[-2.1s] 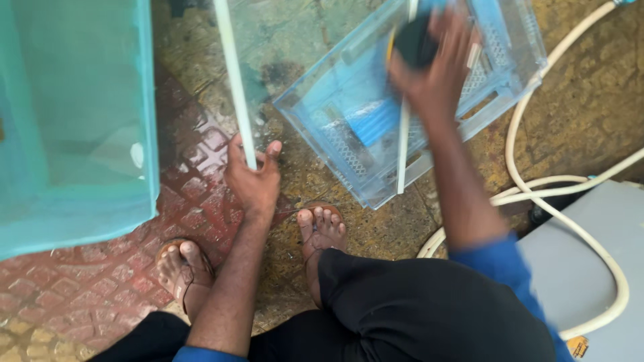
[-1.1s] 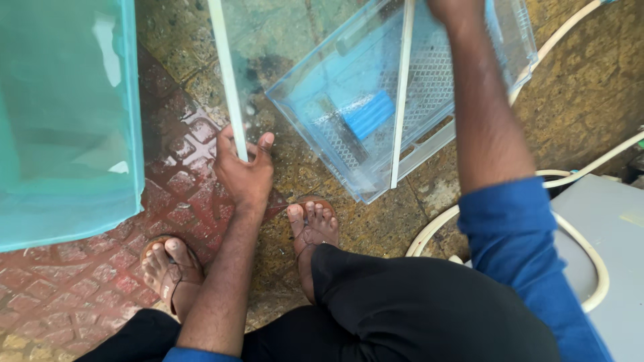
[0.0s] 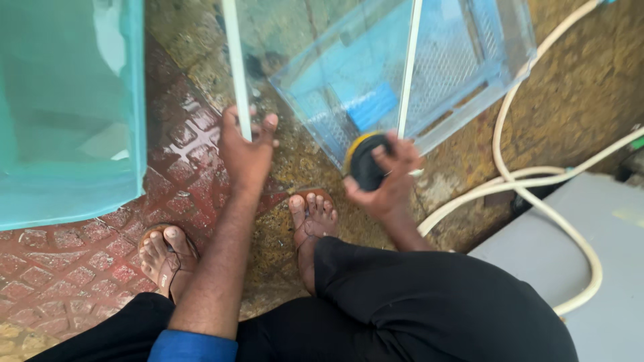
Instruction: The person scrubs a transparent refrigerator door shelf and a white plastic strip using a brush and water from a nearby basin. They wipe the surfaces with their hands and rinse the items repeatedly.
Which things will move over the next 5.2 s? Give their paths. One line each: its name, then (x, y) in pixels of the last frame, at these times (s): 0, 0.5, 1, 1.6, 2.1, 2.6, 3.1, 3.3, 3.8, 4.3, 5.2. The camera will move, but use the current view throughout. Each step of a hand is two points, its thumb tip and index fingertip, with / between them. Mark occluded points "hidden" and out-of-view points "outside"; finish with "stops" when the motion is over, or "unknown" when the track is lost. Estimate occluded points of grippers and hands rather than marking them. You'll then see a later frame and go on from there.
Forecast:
glass shelf with white edge strips: (324, 75) (334, 78) (332, 79) (336, 93) (279, 70) (271, 57) (344, 54) (357, 57) (345, 74) (338, 75) (338, 69)
round black brush with yellow bristles: (369, 161) (373, 74) (420, 97) (431, 143) (448, 136) (413, 139) (423, 135) (452, 138) (457, 135) (480, 20) (310, 179)
left hand: (273, 119)/(251, 112) (249, 112)/(266, 101) (253, 112)/(270, 104) (292, 129)/(291, 103) (248, 156)/(240, 83) (258, 113)/(259, 72) (342, 163)/(356, 104) (376, 156)/(402, 109) (369, 157)/(395, 124) (295, 143)/(279, 131) (233, 127)/(231, 117)
right hand: (347, 174)/(376, 145) (337, 100)/(374, 60) (388, 113)/(422, 80) (420, 164)/(448, 126) (467, 147)/(459, 115) (432, 148)/(420, 118) (447, 146)/(432, 113) (491, 154)/(467, 114) (482, 149)/(473, 109) (446, 32)/(488, 6) (319, 209)/(305, 180)

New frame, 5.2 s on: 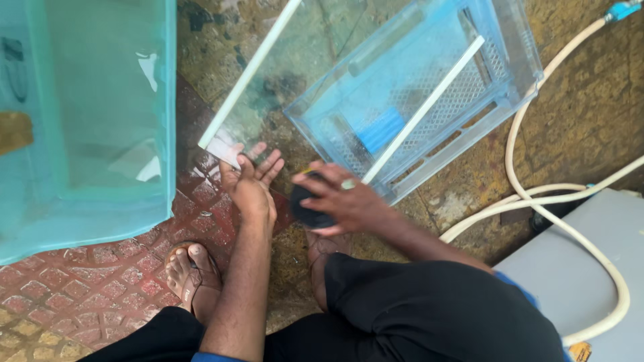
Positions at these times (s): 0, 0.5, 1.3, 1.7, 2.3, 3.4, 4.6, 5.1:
glass shelf with white edge strips: (337, 96) (335, 95) (320, 101) (318, 100) (312, 100) (326, 88) (330, 77) (343, 72)
round black brush with yellow bristles: (315, 199) (309, 217) (388, 10) (313, 58) (365, 30) outside (264, 27) (261, 7)
left hand: (239, 153)/(238, 144) (209, 157)/(254, 131) (168, 164)/(201, 136) (168, 165)/(206, 133) (166, 162)/(205, 132) (172, 159)/(214, 129) (235, 142)/(211, 118) (243, 138)/(222, 116)
right hand: (324, 228)/(310, 200) (333, 237)/(311, 216) (356, 29)/outside (309, 91)/(330, 36) (358, 52)/outside (314, 28)/outside (275, 80)/(269, 32) (258, 59)/(258, 7)

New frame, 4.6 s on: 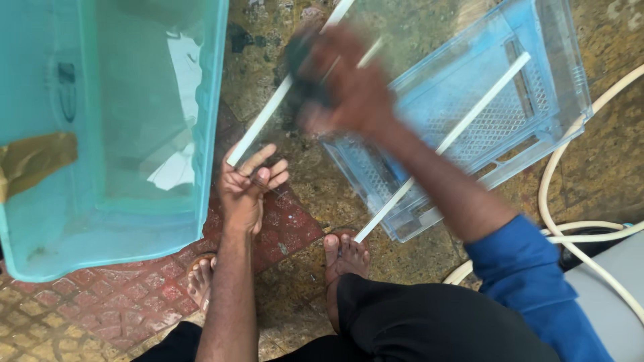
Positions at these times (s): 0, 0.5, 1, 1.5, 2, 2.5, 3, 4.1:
glass shelf with white edge strips: (372, 111) (385, 107) (381, 122) (377, 124) (379, 129) stops
round black brush with yellow bristles: (314, 70) (309, 59) (340, 159) (361, 230) (532, 159) (538, 156) stops
left hand: (267, 167)/(245, 141) (275, 165)/(257, 139) (278, 162)/(257, 136) (266, 167)/(250, 146) (256, 177)/(232, 158) (87, 77)/(108, 80) (367, 174)/(367, 133) (108, 72)/(123, 76)
right hand: (316, 112)/(316, 63) (301, 94)/(308, 40) unknown

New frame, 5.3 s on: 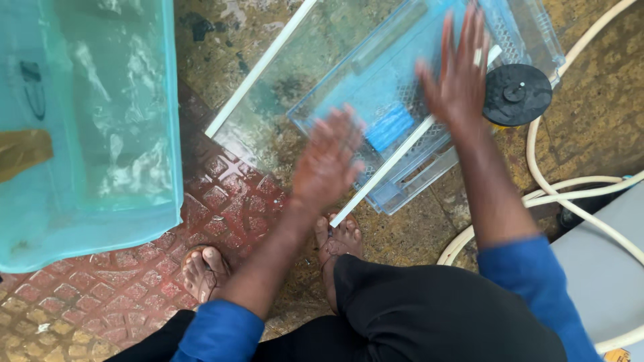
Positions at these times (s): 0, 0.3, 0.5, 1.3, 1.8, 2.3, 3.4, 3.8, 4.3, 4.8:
left hand: (362, 162)/(360, 121) (340, 192)/(341, 154) (301, 133)/(271, 92) (215, 117)/(220, 108) (73, 56)/(99, 61) (392, 159)/(390, 120) (292, 79)/(278, 67) (308, 94)/(291, 63) (370, 208)/(379, 168) (355, 168)/(346, 125)
right hand: (414, 64)/(447, 17) (359, 19)/(379, 5) (327, 147)/(321, 104) (328, 149)/(318, 109) (371, 154)/(382, 116) (453, 61)/(500, 29) unknown

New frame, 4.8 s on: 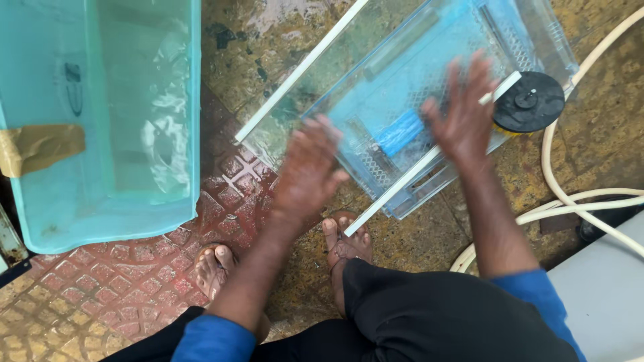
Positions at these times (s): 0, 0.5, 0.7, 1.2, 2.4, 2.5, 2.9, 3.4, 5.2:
left hand: (344, 174)/(333, 132) (263, 150)/(258, 130) (98, 82)/(104, 82) (343, 137)/(343, 113) (367, 198)/(365, 153) (356, 204)/(353, 159) (321, 140)/(292, 95) (342, 207)/(337, 164) (359, 219)/(372, 184)
right hand: (419, 105)/(451, 60) (308, 142)/(304, 100) (334, 172)/(335, 135) (395, 115)/(419, 81) unknown

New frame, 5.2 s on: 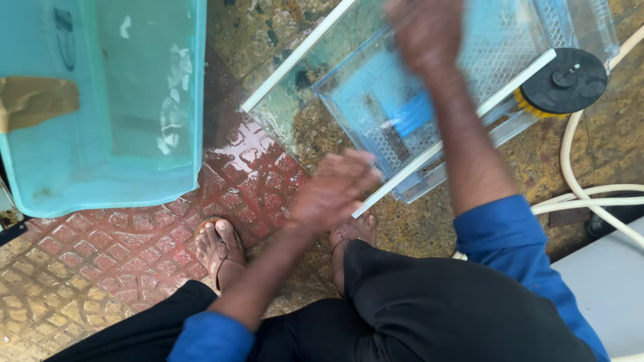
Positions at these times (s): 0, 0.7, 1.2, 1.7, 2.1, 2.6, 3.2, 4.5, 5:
glass shelf with white edge strips: (397, 80) (367, 68) (382, 79) (399, 60) (416, 90) (396, 73) (389, 62) stops
left hand: (369, 199)/(385, 163) (286, 123)/(283, 104) (285, 132)/(281, 110) (323, 150)/(338, 150) (337, 195)/(373, 189) (335, 181)/(367, 169) (330, 186)/(366, 156) (346, 146)/(334, 101) (316, 59)/(289, 15)

